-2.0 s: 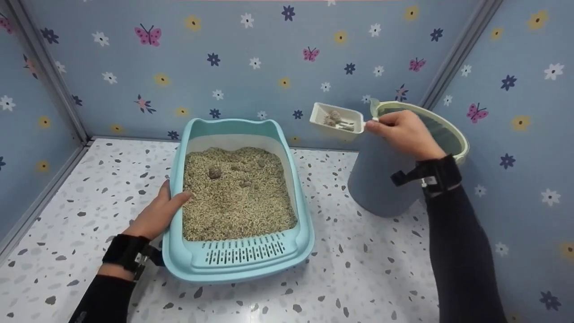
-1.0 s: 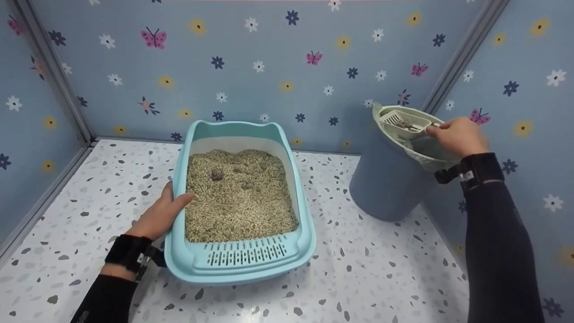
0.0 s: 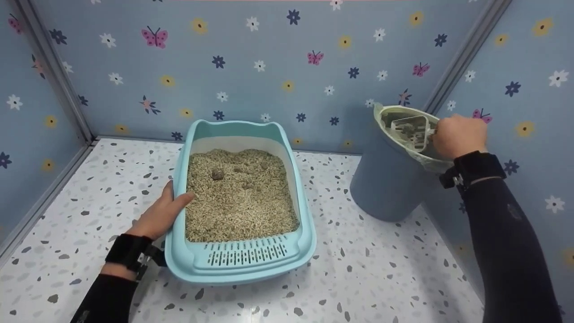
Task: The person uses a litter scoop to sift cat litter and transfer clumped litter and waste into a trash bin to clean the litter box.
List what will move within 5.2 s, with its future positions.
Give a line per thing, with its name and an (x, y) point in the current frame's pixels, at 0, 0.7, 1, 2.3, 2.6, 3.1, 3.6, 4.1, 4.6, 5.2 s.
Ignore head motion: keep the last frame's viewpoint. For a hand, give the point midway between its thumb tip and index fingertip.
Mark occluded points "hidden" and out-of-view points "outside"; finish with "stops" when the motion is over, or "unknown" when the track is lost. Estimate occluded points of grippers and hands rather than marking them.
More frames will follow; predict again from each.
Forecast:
white slotted litter scoop: (411, 133) (414, 132) (420, 125) (277, 162) (276, 166) (274, 167) (276, 168) (273, 172) (264, 170) (249, 171)
right hand: (432, 136) (432, 132) (441, 131) (294, 153) (283, 149) (272, 143) (273, 148) (267, 146) (266, 144) (254, 156)

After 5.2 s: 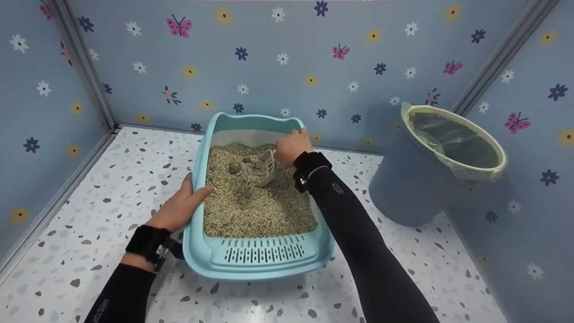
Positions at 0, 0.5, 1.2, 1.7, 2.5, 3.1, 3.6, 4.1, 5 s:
white slotted litter scoop: (267, 167) (260, 167) (252, 162) (251, 165) (244, 157) (255, 172) (252, 168) (241, 161) (232, 163)
gray-brown waste clumps: (234, 168) (234, 168) (234, 168) (234, 168) (230, 174) (231, 183) stops
right hand: (273, 151) (269, 151) (261, 150) (260, 154) (253, 146) (267, 161) (264, 157) (252, 153) (246, 158)

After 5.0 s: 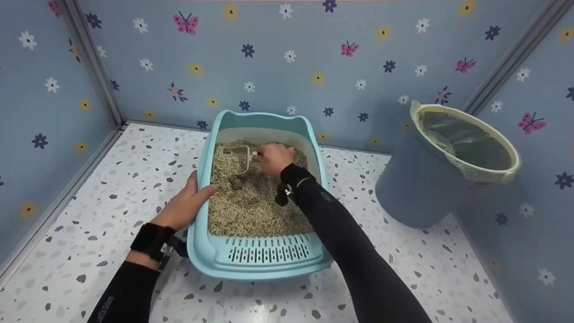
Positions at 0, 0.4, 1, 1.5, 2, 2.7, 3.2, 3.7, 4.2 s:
white slotted litter scoop: (237, 161) (239, 159) (248, 160) (264, 178) (256, 180) (243, 179) (236, 186) (233, 182) (234, 180)
gray-brown waste clumps: (236, 184) (236, 184) (236, 184) (236, 184) (236, 184) (227, 178) (222, 181) (224, 175) (227, 172)
right hand: (251, 157) (254, 155) (267, 152) (282, 164) (272, 167) (259, 166) (251, 178) (249, 172) (254, 175)

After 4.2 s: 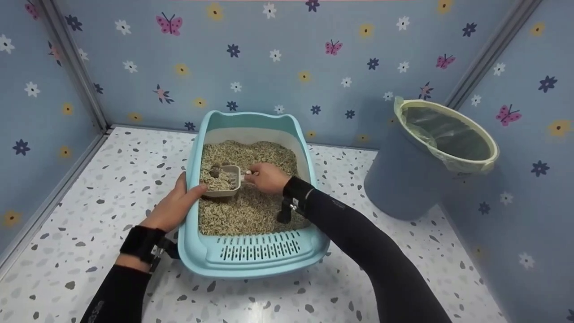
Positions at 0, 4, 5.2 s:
white slotted litter scoop: (223, 180) hidden (280, 177)
gray-brown waste clumps: (215, 171) hidden (286, 174)

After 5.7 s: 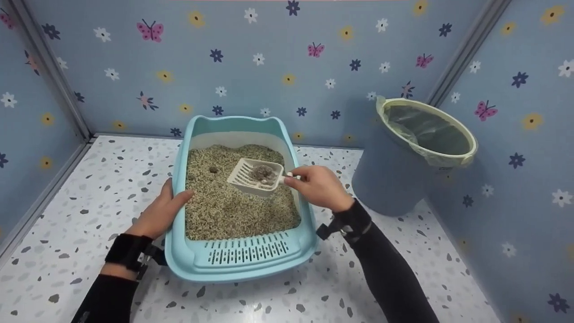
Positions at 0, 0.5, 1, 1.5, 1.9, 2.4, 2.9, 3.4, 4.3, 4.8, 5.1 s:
white slotted litter scoop: (257, 177) (263, 179) (249, 189) (256, 188) (269, 179) (333, 135) (398, 109) (420, 116) (415, 122) (416, 115) (408, 101)
gray-brown waste clumps: (262, 173) (267, 175) (252, 183) (258, 183) (271, 174) (336, 133) (399, 108) (424, 116) hidden hidden hidden
right hand: (280, 179) (285, 181) (274, 186) (278, 184) (291, 177) (354, 142) (417, 119) (430, 127) (442, 137) (443, 130) (427, 121)

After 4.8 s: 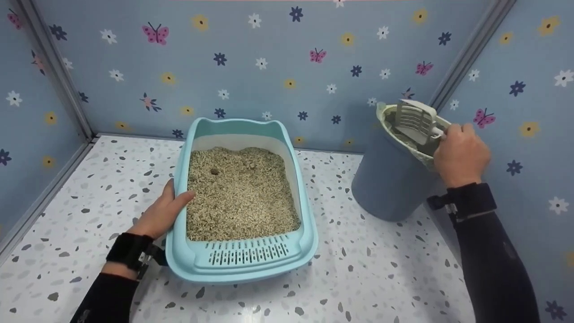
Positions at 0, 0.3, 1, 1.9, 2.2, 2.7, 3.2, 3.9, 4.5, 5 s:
white slotted litter scoop: (415, 121) (408, 107) (274, 152) (266, 143) (262, 143) (255, 150) (249, 157) (247, 157) (218, 160) (224, 183)
right hand: (442, 136) (427, 127) (297, 163) (277, 145) (270, 145) (263, 146) (255, 155) (262, 154) (229, 158) (243, 178)

